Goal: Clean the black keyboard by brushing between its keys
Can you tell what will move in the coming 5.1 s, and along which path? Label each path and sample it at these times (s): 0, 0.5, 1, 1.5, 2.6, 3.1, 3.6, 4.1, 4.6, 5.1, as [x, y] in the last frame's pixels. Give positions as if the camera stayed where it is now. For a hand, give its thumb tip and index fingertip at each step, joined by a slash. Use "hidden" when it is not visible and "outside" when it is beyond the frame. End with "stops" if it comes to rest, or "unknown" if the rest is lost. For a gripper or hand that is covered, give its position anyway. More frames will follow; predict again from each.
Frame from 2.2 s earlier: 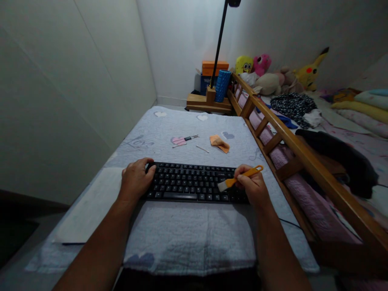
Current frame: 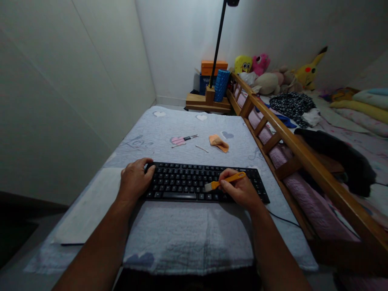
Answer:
small orange-handled brush: [225, 181] [241, 179] [244, 179] [213, 188] [229, 183] [233, 184] [228, 184] [225, 183] [200, 190] [217, 186]
right hand: [222, 182]/[220, 184] [238, 179]/[238, 182] [240, 178]/[240, 181] [209, 192]/[209, 190] [224, 184]/[224, 185] [229, 184]/[231, 187] [224, 185]/[225, 186] [220, 185]/[221, 185] [199, 196]/[195, 192] [213, 187]/[212, 188]

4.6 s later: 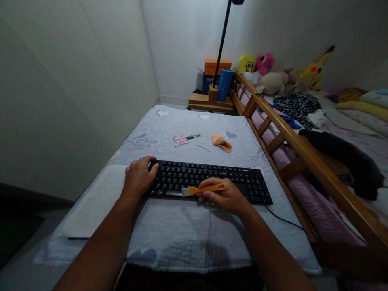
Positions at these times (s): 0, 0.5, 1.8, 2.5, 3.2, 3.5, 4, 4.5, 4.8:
small orange-handled brush: [203, 189] [219, 186] [204, 184] [223, 182] [205, 179] [204, 179] [207, 177] [208, 185] [210, 175]
right hand: [201, 195]/[198, 191] [216, 186]/[215, 188] [201, 184]/[199, 186] [220, 180]/[221, 185] [202, 181]/[198, 182] [202, 182]/[195, 182] [206, 179]/[201, 180] [207, 186]/[203, 189] [210, 178]/[204, 178]

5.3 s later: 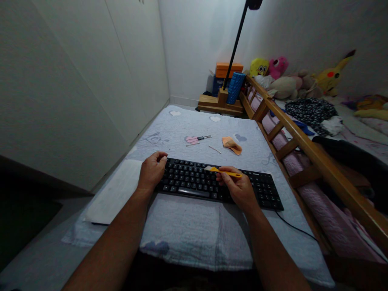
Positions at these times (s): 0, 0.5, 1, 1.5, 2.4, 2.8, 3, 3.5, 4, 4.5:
small orange-handled brush: [224, 172] [224, 181] [221, 178] [224, 175] [224, 175] [225, 175] [220, 177] [227, 176] [219, 178] [213, 179]
right hand: [221, 173]/[217, 171] [222, 180]/[219, 185] [218, 179]/[214, 181] [220, 176]/[214, 176] [220, 176]/[215, 178] [221, 176]/[215, 176] [217, 177]/[210, 175] [219, 176]/[214, 176] [214, 179]/[209, 181] [210, 180]/[203, 179]

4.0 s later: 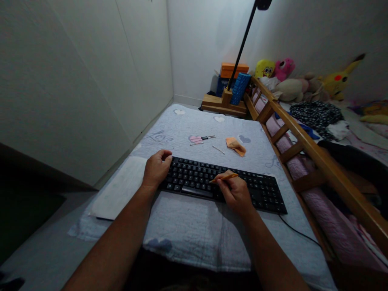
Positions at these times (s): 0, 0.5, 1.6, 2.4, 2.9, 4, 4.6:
small orange-handled brush: [224, 179] [217, 180] [221, 180] [218, 183] [220, 189] [225, 184] [230, 176]
right hand: [219, 179]/[214, 181] [214, 180]/[207, 179] [216, 180]/[209, 178] [214, 182]/[206, 179] [216, 190]/[210, 195] [219, 185]/[213, 188] [226, 177]/[220, 177]

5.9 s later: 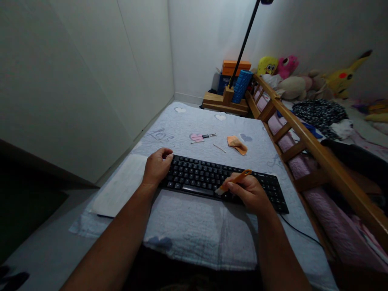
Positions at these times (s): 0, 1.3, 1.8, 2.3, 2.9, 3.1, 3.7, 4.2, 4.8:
small orange-handled brush: [233, 182] [234, 180] [238, 175] [238, 181] [237, 186] [238, 185] [247, 170] [242, 160] [238, 151]
right hand: [227, 183]/[223, 189] [228, 181]/[224, 186] [231, 176]/[225, 178] [231, 182]/[229, 189] [230, 188]/[230, 195] [231, 185]/[230, 193] [240, 170]/[236, 172] [236, 160]/[232, 163] [231, 152]/[230, 157]

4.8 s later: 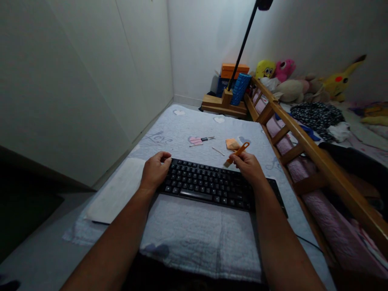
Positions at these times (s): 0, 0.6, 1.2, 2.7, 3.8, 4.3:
small orange-handled brush: [237, 154] [234, 158] [228, 161] [227, 160] [221, 163] [227, 162]
right hand: [230, 156]/[229, 160] [228, 160]/[225, 162] [222, 163]/[219, 165] [221, 161]/[218, 161] [216, 163]/[215, 166] [222, 162]/[220, 165]

